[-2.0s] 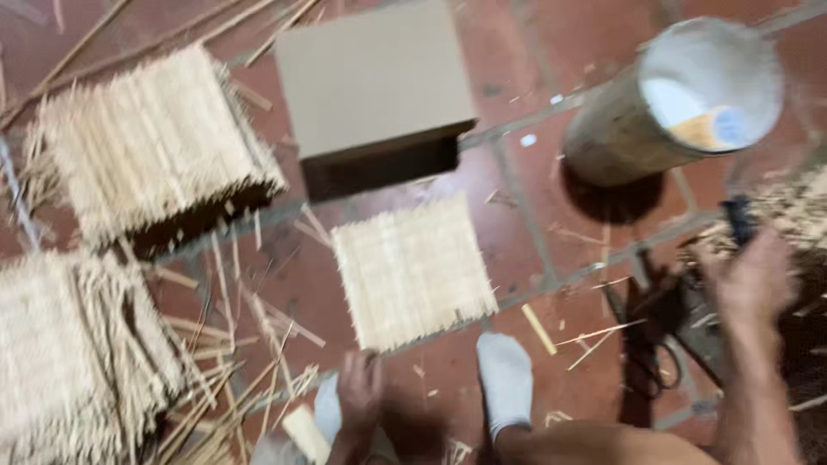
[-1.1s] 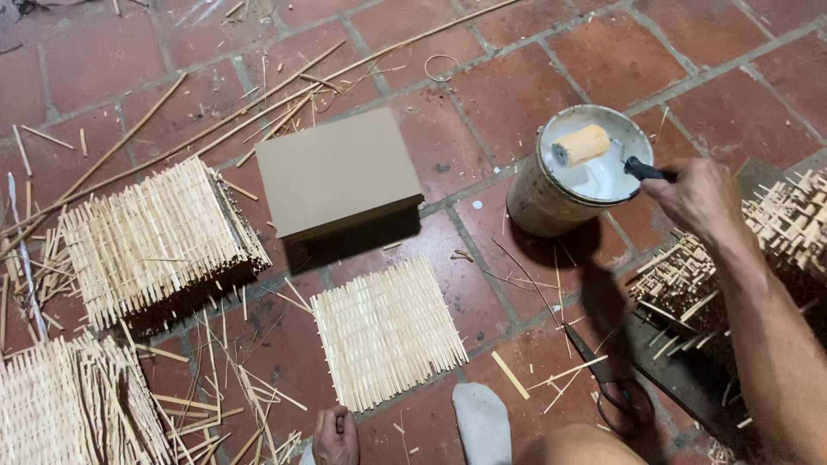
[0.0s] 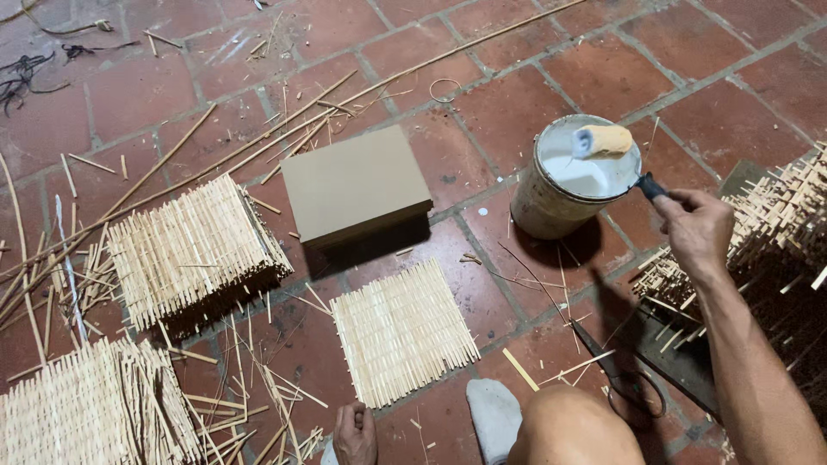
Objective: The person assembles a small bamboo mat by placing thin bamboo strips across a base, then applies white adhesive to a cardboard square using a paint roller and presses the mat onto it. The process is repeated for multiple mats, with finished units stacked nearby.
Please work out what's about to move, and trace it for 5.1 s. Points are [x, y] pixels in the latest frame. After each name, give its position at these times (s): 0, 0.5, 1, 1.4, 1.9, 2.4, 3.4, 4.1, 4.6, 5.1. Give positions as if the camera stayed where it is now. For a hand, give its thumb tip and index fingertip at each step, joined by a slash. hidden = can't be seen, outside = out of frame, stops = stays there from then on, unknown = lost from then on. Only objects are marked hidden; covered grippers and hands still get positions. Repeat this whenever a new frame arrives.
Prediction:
small paint roller with black handle: [615, 152] [605, 159] [466, 80] [360, 136] [304, 144] [328, 137] [394, 145] [365, 149] [302, 148] [383, 125]
left hand: [368, 410]/[364, 410] [374, 408]/[366, 408] [362, 390]/[354, 390] [342, 376]/[335, 376] [343, 375]/[335, 372] [350, 380]/[341, 377] [343, 379]/[335, 375] [345, 378]/[336, 373] [346, 376]/[337, 371] [341, 377]/[331, 373]
right hand: [662, 204]/[666, 197] [656, 209]/[643, 213] [520, 130]/[517, 127] [411, 138]/[412, 127] [356, 132]/[358, 125] [375, 121]/[371, 114] [442, 133]/[438, 121] [414, 135]/[409, 126] [352, 136]/[343, 127] [424, 113]/[424, 100]

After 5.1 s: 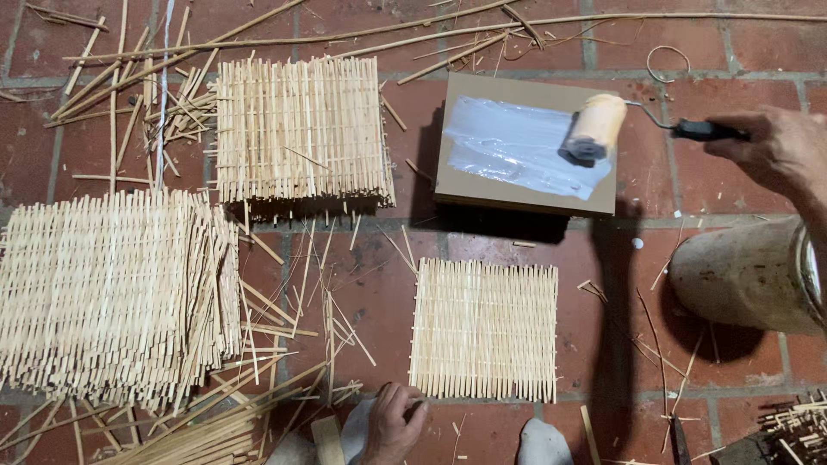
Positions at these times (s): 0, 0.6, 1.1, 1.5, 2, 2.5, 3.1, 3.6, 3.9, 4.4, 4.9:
small paint roller with black handle: [620, 124] [615, 119] [636, 112] [634, 194] [535, 166] [472, 141] [442, 213] [445, 174] [497, 167] [682, 196] [573, 184]
left hand: [423, 406]/[414, 397] [413, 405]/[408, 402] [429, 414]/[421, 411] [428, 415]/[423, 413] [423, 412]/[414, 407] [412, 422]/[401, 414] [389, 431]/[378, 422] [393, 424]/[385, 417] [407, 421]/[399, 410] [426, 423]/[419, 412] [424, 418]/[416, 406]
right hand: [704, 142]/[712, 121] [693, 163]/[695, 137] [628, 172]/[633, 165] [699, 260]/[700, 225] [617, 196]/[605, 170] [485, 211]/[498, 192] [430, 296]/[457, 262] [477, 243]/[493, 227] [593, 177]/[585, 158] [789, 244]/[789, 220] [668, 206]/[657, 182]

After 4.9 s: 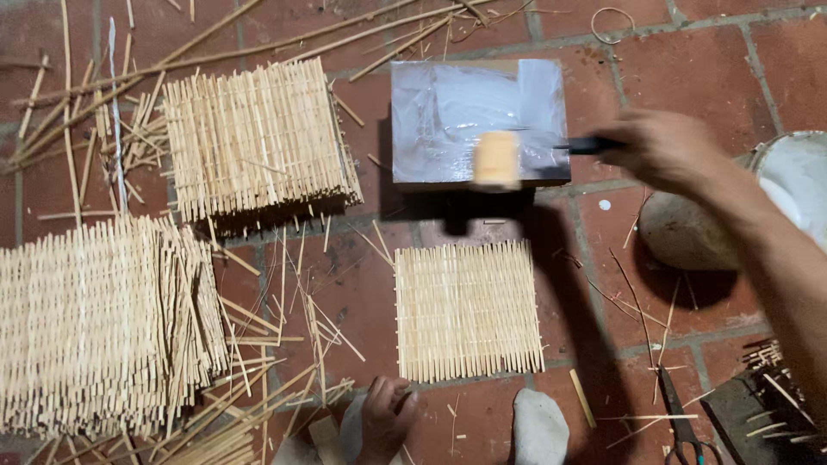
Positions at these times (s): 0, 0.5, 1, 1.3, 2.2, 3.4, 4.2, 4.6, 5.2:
small paint roller with black handle: [518, 154] [518, 152] [422, 99] [572, 97] [518, 56] [580, 72] [381, 93] [558, 163] outside
left hand: [413, 397]/[403, 387] [409, 395]/[400, 385] [408, 387]/[398, 376] [409, 386]/[399, 376] [409, 377]/[402, 371] [406, 389]/[397, 378] [404, 390]/[397, 380] [405, 412]/[398, 403] [413, 423]/[410, 419]
right hand: [605, 161]/[593, 140] [610, 164]/[604, 138] [502, 97]/[492, 80] [650, 109]/[641, 91] [590, 54]/[588, 34] [655, 84]/[662, 61] [464, 97]/[455, 76] [644, 179]/[642, 153] outside

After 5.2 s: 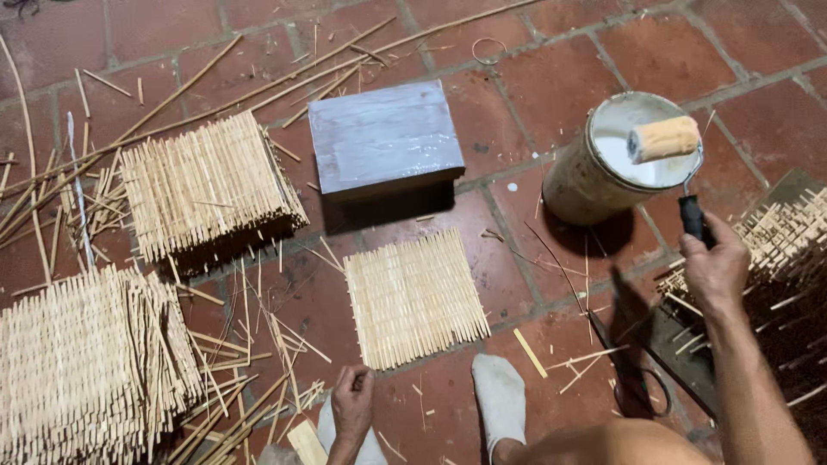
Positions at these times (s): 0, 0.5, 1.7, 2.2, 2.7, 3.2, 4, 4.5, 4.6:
small paint roller with black handle: [675, 152] [649, 165] hidden hidden [606, 175] hidden hidden hidden hidden
brown cardboard sheet: [385, 136] [385, 136] [391, 131] [389, 147] [407, 253] [416, 307] [414, 296] [421, 295] [421, 295]
left hand: [370, 374]/[368, 373] [297, 268]/[300, 289] [290, 95]/[318, 136] [274, 117]/[307, 153] [296, 273]/[306, 272] [342, 330]/[348, 322] [344, 328]/[348, 322] [340, 333]/[347, 318] [340, 334]/[346, 318]
right hand: [685, 236]/[701, 215] [636, 204]/[635, 192] [461, 120]/[448, 112] [462, 136]/[448, 125] [498, 218]/[482, 218] [480, 286]/[479, 270] [484, 296]/[475, 264] stops

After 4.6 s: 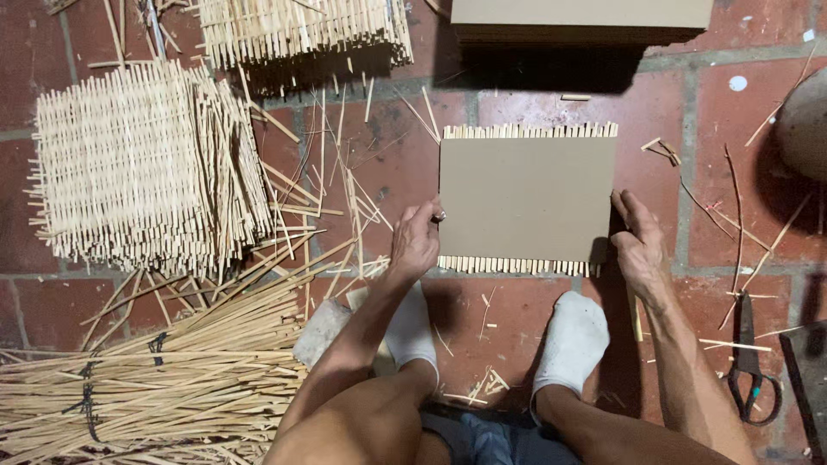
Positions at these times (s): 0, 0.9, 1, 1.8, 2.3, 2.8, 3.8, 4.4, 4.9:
woven bamboo mat: [525, 199] [525, 199] [525, 199] [535, 198] [514, 251] [472, 220] [470, 238] [484, 242] [487, 234]
left hand: [424, 227]/[437, 212] [438, 206]/[424, 191] [441, 204]/[428, 189] [459, 220]/[453, 208] [419, 296]/[405, 301] [376, 236]/[371, 214] [385, 242]/[363, 203] [395, 247]/[373, 203] [375, 238]/[385, 213]
right hand: [619, 241]/[623, 192] [592, 221]/[622, 196] [590, 221]/[621, 193] [649, 227]/[616, 233] [681, 213]/[617, 209] [561, 227]/[565, 196] [562, 236]/[565, 206] [577, 237]/[578, 210] [607, 233]/[589, 216]

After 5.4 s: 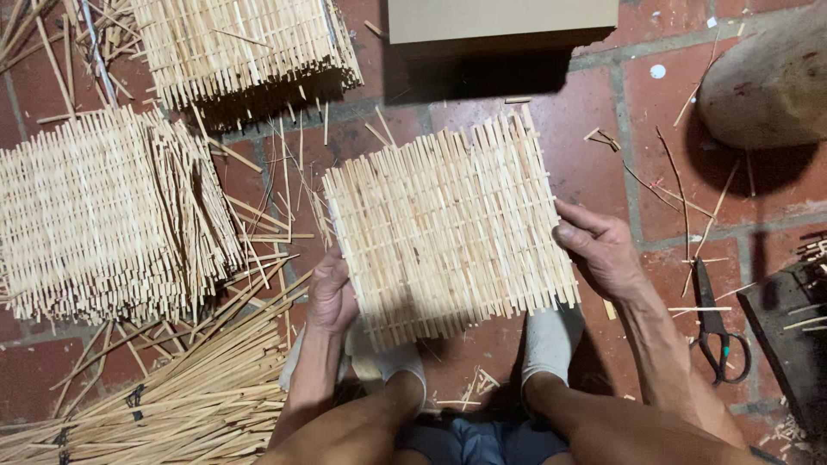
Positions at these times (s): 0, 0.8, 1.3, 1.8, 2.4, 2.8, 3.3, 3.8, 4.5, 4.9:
woven bamboo mat: [450, 229] [486, 229] [473, 225] [455, 178] [209, 9] outside outside outside outside outside
left hand: [345, 266]/[356, 235] [371, 260]/[379, 221] [359, 259]/[374, 220] [347, 233]/[342, 200] [117, 88]/[111, 69] outside [108, 6]/[110, 2] [113, 12]/outside outside outside
right hand: [561, 231]/[553, 203] [601, 220]/[588, 214] [591, 214]/[582, 205] [560, 171]/[562, 155] outside outside outside outside outside [370, 127]/[341, 118]

